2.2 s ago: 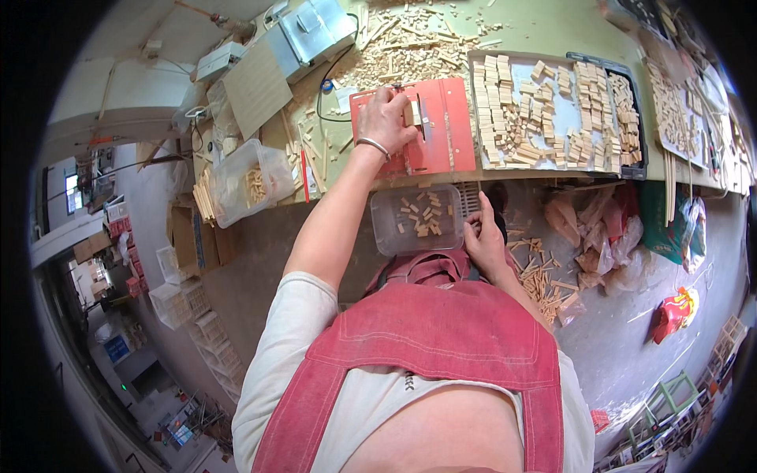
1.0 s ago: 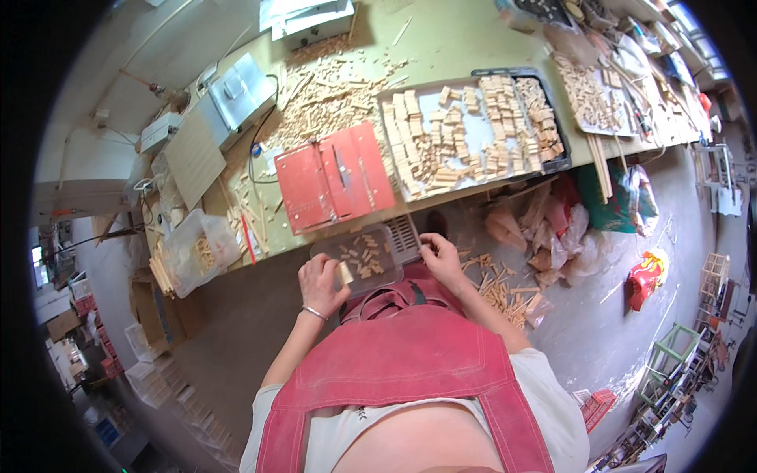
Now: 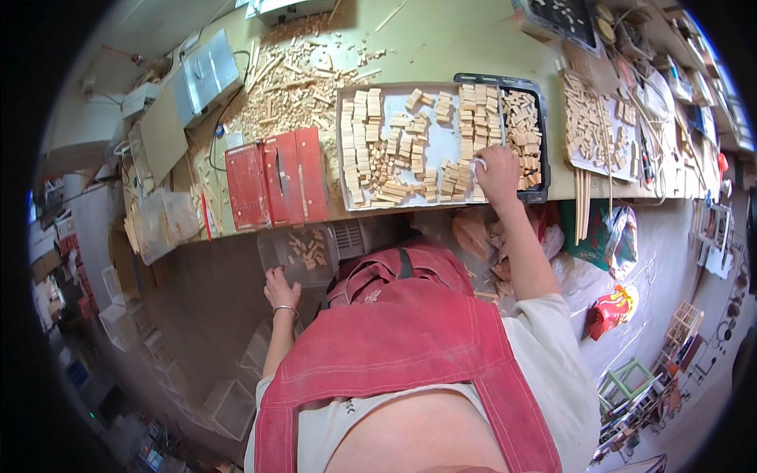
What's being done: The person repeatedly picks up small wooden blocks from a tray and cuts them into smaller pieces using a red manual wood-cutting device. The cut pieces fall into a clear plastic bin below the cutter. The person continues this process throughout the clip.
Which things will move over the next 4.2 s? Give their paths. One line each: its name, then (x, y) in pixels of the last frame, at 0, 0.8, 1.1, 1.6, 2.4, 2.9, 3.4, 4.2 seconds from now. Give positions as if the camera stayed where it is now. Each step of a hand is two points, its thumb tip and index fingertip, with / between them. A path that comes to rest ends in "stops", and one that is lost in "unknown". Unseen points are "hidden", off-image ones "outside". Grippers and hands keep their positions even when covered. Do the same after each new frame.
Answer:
bunch of small wooden blocks: hidden (468, 149) (468, 151) (431, 182) (291, 202) (290, 201) (289, 200) (285, 180)
left hand: (296, 284)/(281, 267) (320, 324)/(303, 312) (319, 320)/(303, 307) (296, 298)/(278, 290) (290, 213)/(281, 192) (287, 214)/(279, 191) (288, 211)/(280, 190) (283, 192)/(277, 171)
right hand: (477, 162)/(479, 159) (476, 159)/(471, 144) (474, 159)/(471, 142) (426, 190)/(427, 167) (300, 215)/(294, 194) (299, 234)/(308, 193) (292, 229)/(299, 191) (353, 261)/(379, 232)

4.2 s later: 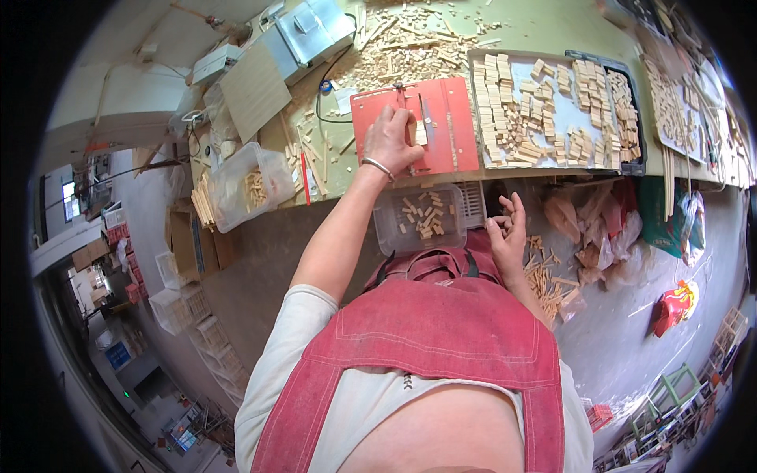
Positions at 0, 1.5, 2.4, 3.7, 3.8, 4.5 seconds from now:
left hand: (414, 146)/(408, 122) (416, 250)/(405, 227) (421, 307)/(406, 293) (413, 297)/(399, 285) (412, 298)/(398, 286) (425, 310)/(410, 300)
right hand: (489, 221)/(514, 192) (603, 149)/(606, 139) (589, 130)/(591, 115) (604, 128)/(606, 111) (607, 128)/(608, 112) (597, 118)/(590, 108)

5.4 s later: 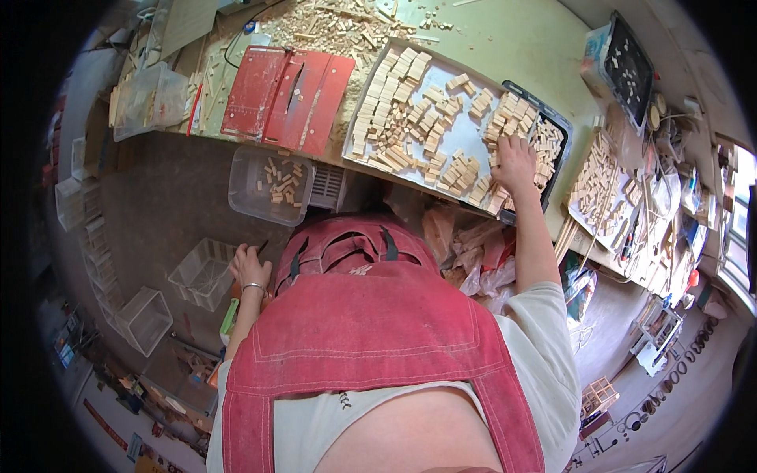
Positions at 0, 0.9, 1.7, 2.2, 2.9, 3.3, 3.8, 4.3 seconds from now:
bunch of small wooden blocks: (496, 157) (490, 156) (488, 156) (496, 158) (293, 128) (293, 123) stops
left hand: (265, 265)/(256, 249) (267, 264)/(257, 248) (267, 263)/(258, 247) (263, 259)/(255, 243) (281, 145)/(282, 114) (288, 134)/(289, 109) stops
right hand: (501, 163)/(500, 145) (496, 166)/(502, 148) (493, 166)/(494, 148) (493, 165)/(501, 146) (300, 140)/(307, 121) (295, 148)/(319, 113) (278, 152)/(312, 113) (277, 160)/(308, 119)

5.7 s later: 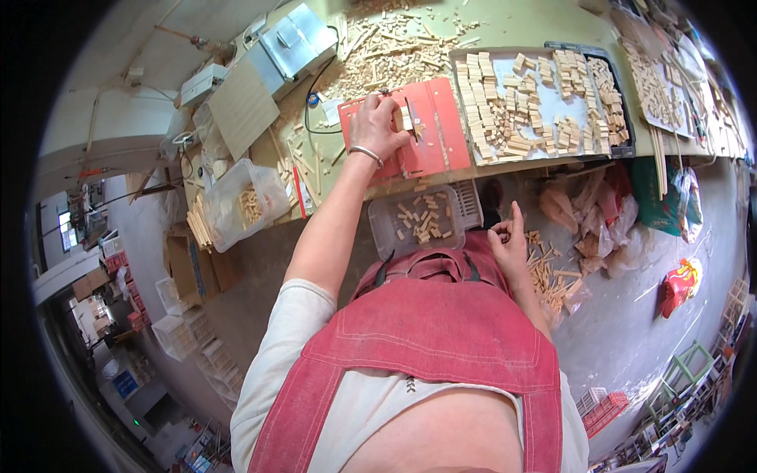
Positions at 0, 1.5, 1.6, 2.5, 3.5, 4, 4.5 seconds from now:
left hand: (401, 134)/(393, 113) (406, 294)/(397, 289) (409, 302)/(400, 300) (434, 329)/(425, 329) stops
right hand: (490, 233)/(515, 202) (586, 157)/(586, 149) (590, 140)/(591, 134) (563, 86)/(560, 79) (564, 105)/(561, 99) (568, 96)/(567, 89) (570, 97)/(566, 88)

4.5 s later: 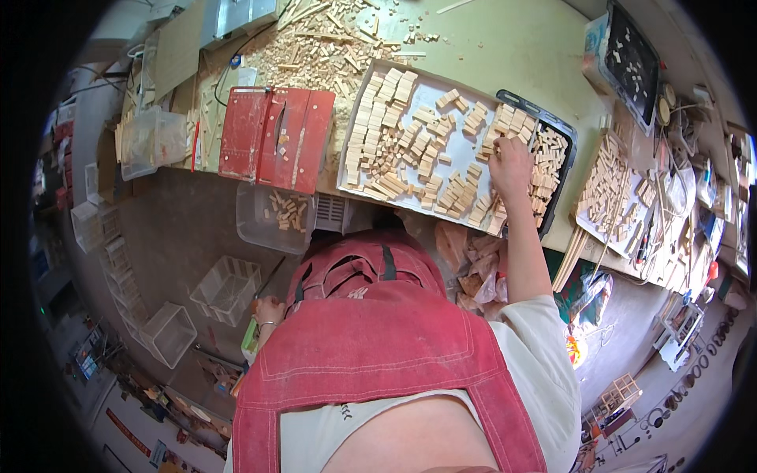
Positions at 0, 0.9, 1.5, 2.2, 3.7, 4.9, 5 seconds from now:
right hand: (495, 156)/(497, 145) (481, 176)/(484, 168) (483, 175)/(486, 166) (482, 183)/(487, 172) (481, 179)/(485, 169) (481, 177)/(488, 160) (481, 178)/(488, 159)

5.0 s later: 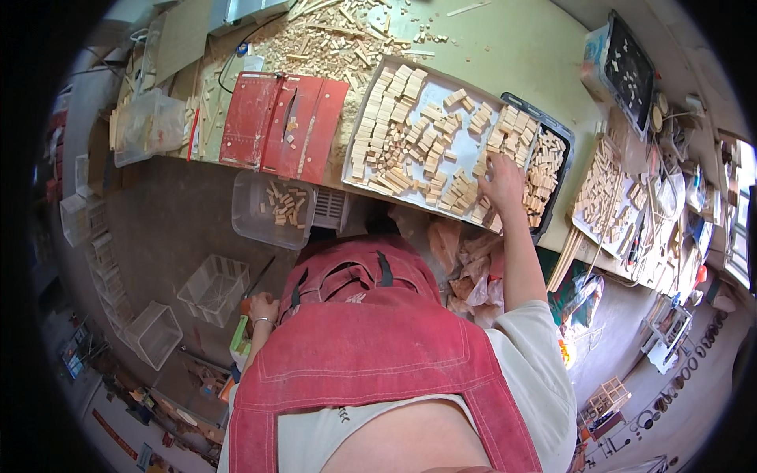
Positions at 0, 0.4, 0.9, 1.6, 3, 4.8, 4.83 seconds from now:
bunch of small wooden blocks: (483, 164) (482, 165) (489, 167) (284, 159) (287, 149) hidden hidden
left hand: (275, 302)/(269, 297) (275, 302)/(269, 298) (274, 295)/(268, 289) (276, 174)/(275, 144) (280, 163)/(283, 136) (245, 227)/(246, 206) (243, 229)/(243, 208)
right hand: (483, 177)/(489, 160) (482, 178)/(489, 159) (480, 175)/(491, 158) (293, 171)/(296, 149) (291, 193)/(323, 159) (428, 220)/(438, 209) (444, 216)/(451, 207)

